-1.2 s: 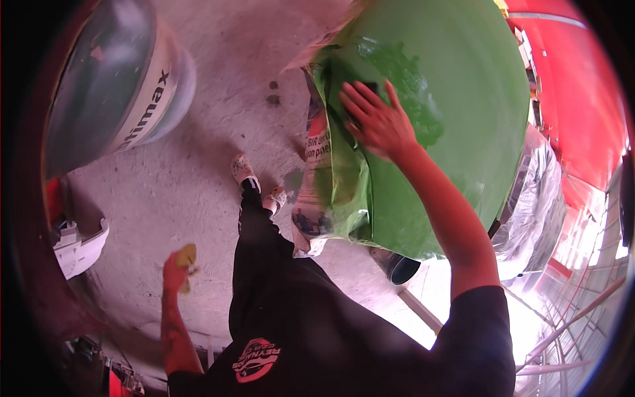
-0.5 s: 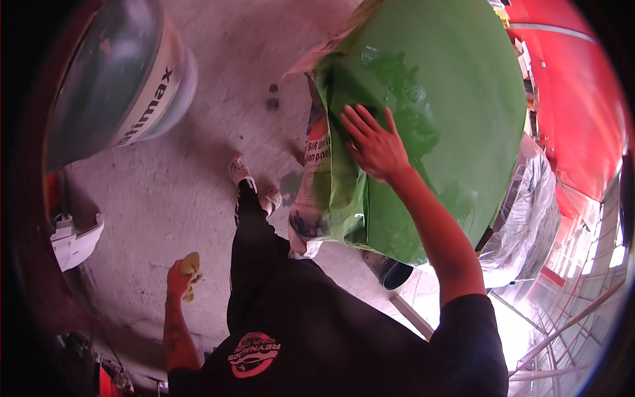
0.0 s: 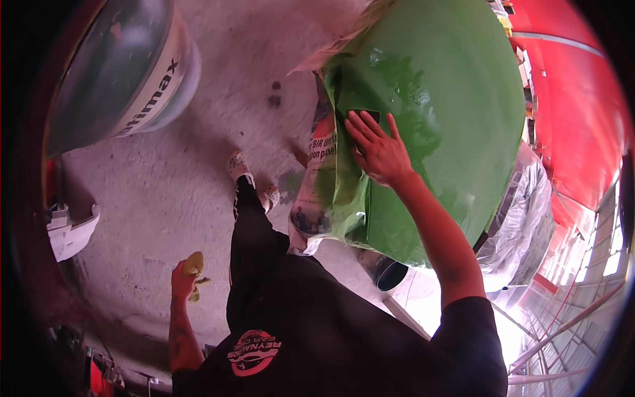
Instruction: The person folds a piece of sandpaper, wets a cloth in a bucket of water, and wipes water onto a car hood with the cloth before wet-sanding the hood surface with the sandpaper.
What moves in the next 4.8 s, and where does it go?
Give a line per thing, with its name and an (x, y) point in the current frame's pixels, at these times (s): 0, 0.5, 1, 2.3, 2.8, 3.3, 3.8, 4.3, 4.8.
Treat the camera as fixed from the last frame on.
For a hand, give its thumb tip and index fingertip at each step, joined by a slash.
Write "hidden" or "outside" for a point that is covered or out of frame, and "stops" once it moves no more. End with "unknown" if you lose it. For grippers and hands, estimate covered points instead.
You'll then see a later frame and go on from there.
black sandpaper piece: (367, 118) (380, 137) (391, 163) (351, 99) (350, 75) (408, 182) (421, 201) (379, 193) (375, 206)
yellow cloth: (193, 268) (243, 208) (318, 172) (193, 228) (194, 232) (151, 276) (126, 252) (140, 247) (136, 286)
left hand: (193, 278)/(190, 264) (231, 214)/(240, 193) (304, 163)/(347, 140) (189, 237)/(188, 211) (191, 240)/(189, 215) (149, 284)/(145, 272) (126, 259)/(120, 237) (137, 258)/(135, 230) (135, 295)/(128, 275)
right hand: (356, 156)/(350, 125) (374, 168)/(366, 141) (382, 193)/(379, 163) (347, 134)/(342, 107) (326, 109)/(335, 79) (382, 194)/(402, 174) (397, 202)/(419, 191) (348, 210)/(367, 185) (353, 233)/(360, 207)

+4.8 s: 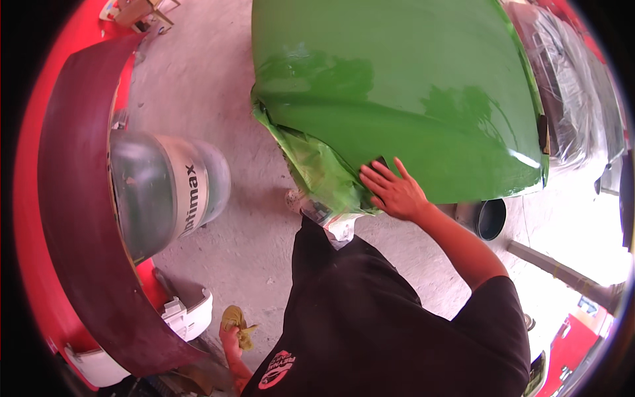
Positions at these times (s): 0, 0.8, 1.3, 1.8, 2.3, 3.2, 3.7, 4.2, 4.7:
black sandpaper piece: (378, 166) (293, 105) (384, 179) (394, 191) (390, 199) (450, 159) (461, 151) (464, 150) (465, 184)
yellow cloth: (236, 323) (240, 316) (253, 328) (216, 291) (224, 293) (217, 305) (220, 307) (214, 307) (215, 306)
left hand: (237, 329)/(229, 317) (241, 324)/(234, 312) (252, 333)/(248, 324) (216, 299)/(213, 285) (224, 301)/(222, 286) (217, 311)/(213, 294) (221, 315)/(217, 299) (215, 315)/(210, 301) (217, 317)/(216, 306)
right hand: (373, 201)/(364, 176) (297, 132)/(283, 117) (378, 211)/(370, 187) (380, 219)/(377, 194) (372, 222)/(380, 198) (420, 160)/(443, 148) (429, 143)/(451, 134) (439, 145)/(459, 136) (437, 183)/(459, 171)

